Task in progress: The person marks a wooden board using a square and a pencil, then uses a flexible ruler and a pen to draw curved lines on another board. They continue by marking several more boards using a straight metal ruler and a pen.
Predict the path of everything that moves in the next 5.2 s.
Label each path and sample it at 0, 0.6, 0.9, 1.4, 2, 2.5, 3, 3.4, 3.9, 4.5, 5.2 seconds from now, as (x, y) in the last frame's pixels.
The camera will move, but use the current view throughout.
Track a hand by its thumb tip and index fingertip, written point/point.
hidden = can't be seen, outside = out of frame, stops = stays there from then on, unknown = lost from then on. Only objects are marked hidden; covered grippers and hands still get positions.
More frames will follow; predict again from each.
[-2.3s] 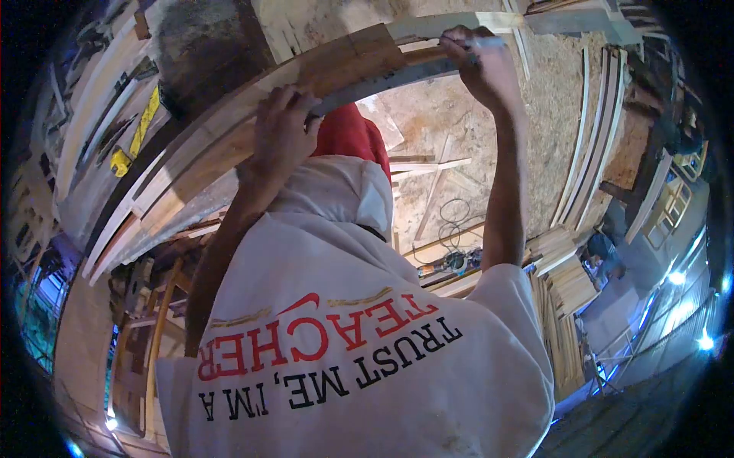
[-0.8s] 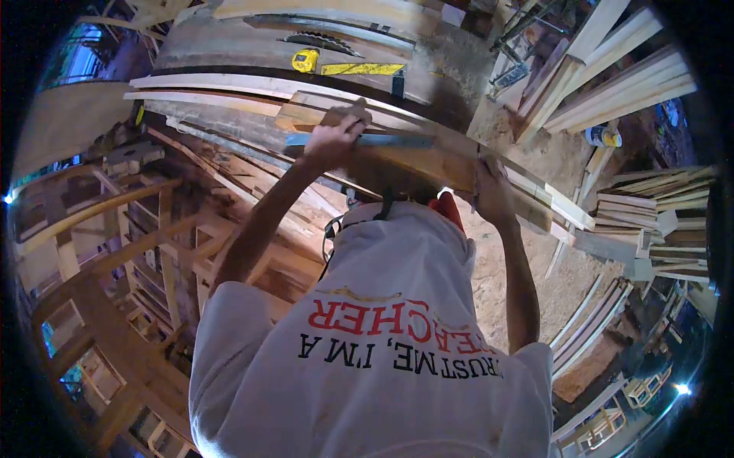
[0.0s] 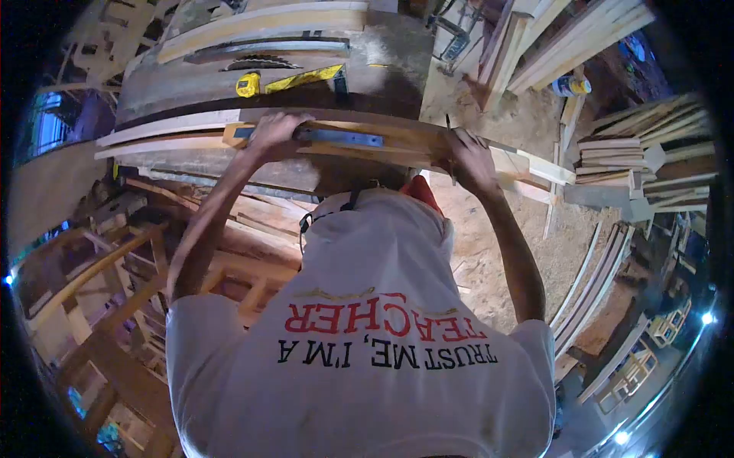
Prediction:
wide wooden board: (373, 137) (375, 140) (377, 143) (378, 139) (378, 139) (377, 137) (376, 138) (376, 138) (376, 138) (379, 143) (329, 100)
straight metal ruler: (312, 135) (289, 114) (281, 100) (279, 100) (279, 98) (279, 100) (273, 105) (274, 107) (274, 106) (277, 102) (196, 195)
marking pen: (450, 143) (460, 149) (404, 159) (405, 152) (428, 149) (411, 140) (403, 151) (402, 149) (423, 144) (450, 151) hidden
left hand: (305, 140)/(313, 115) (302, 119)/(290, 110) (284, 102)/(274, 105) (284, 101)/(272, 99) (284, 101)/(273, 100) (284, 101)/(272, 99) (284, 101)/(271, 103) (283, 101)/(271, 103) (283, 102)/(271, 102) (283, 102)/(270, 104) (208, 200)/(215, 204)
right hand: (443, 157)/(444, 127) (446, 143)/(452, 125) (391, 147)/(389, 133) (382, 135)/(384, 127) (393, 139)/(393, 130) (379, 131)/(385, 127) (373, 143)/(376, 133) (370, 149)/(374, 134) (389, 135)/(392, 128) (424, 126)/(428, 114) (379, 110)/(379, 66)

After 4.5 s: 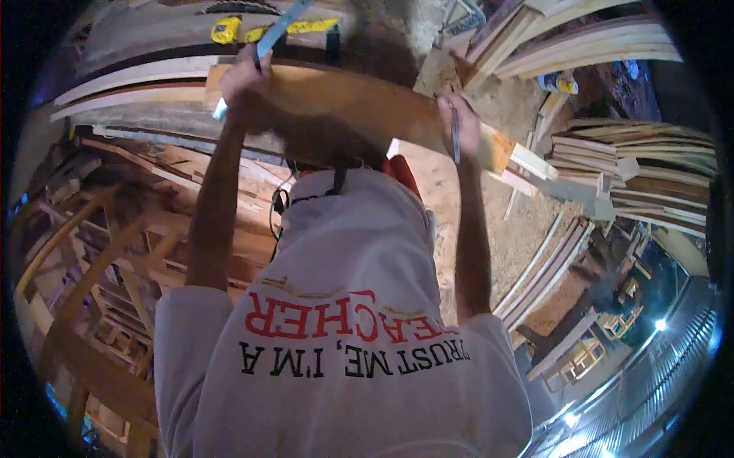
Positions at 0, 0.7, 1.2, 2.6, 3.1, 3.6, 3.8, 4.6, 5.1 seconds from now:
wide wooden board: (361, 106) (315, 55) outside outside stops
straight metal ruler: (262, 49) (174, 156) (233, 241) (400, 101) (396, 201) (485, 272) (492, 266) (441, 275) (307, 224)
marking pen: (455, 132) hidden hidden (592, 171) (553, 34) (556, 62) (557, 73) (509, 251) hidden
thick narrow wooden plank: (501, 46) (501, 46) (501, 46) (501, 46) (501, 46) (510, 49) (528, 76) (487, 220) (376, 185)
left hand: (269, 50)/(253, 51) (169, 165)/(175, 170) (233, 244)/(236, 248) (455, 112)/(443, 102) (445, 190)/(422, 194) (502, 267)/(496, 276) (507, 259)/(506, 263) (447, 293)/(448, 285) (329, 263)/(326, 253)
right hand: (432, 100)/(437, 88) (383, 74)/(394, 26) outside (594, 175)/(595, 169) (556, 36)/(559, 28) (537, 31)/(535, 23) (559, 78)/(559, 67) (511, 254)/(515, 243) (561, 197)/(554, 182)

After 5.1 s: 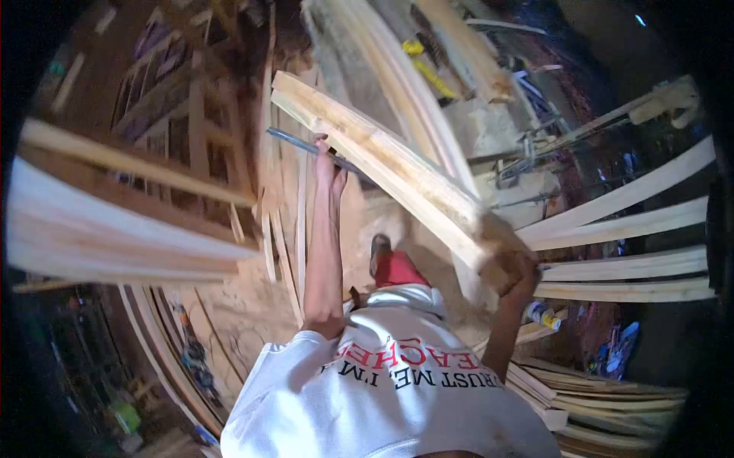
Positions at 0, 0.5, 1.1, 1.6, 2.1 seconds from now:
straight metal ruler: (315, 151) (376, 87) (374, 61) (449, 103) (445, 120)
marking pen: hidden hidden hidden (430, 229) (400, 206)
thick narrow wooden plank: (384, 166) (420, 108) (414, 96) stops
left hand: (321, 137)/(326, 133) (380, 54)/(385, 58) (381, 43)/(380, 44) (448, 94)/(454, 95) (417, 60)/(422, 48)
right hand: (518, 256)/(516, 248) (495, 193)/(488, 187) (453, 164)/(479, 163) (424, 215)/(425, 227) (405, 195)/(396, 196)

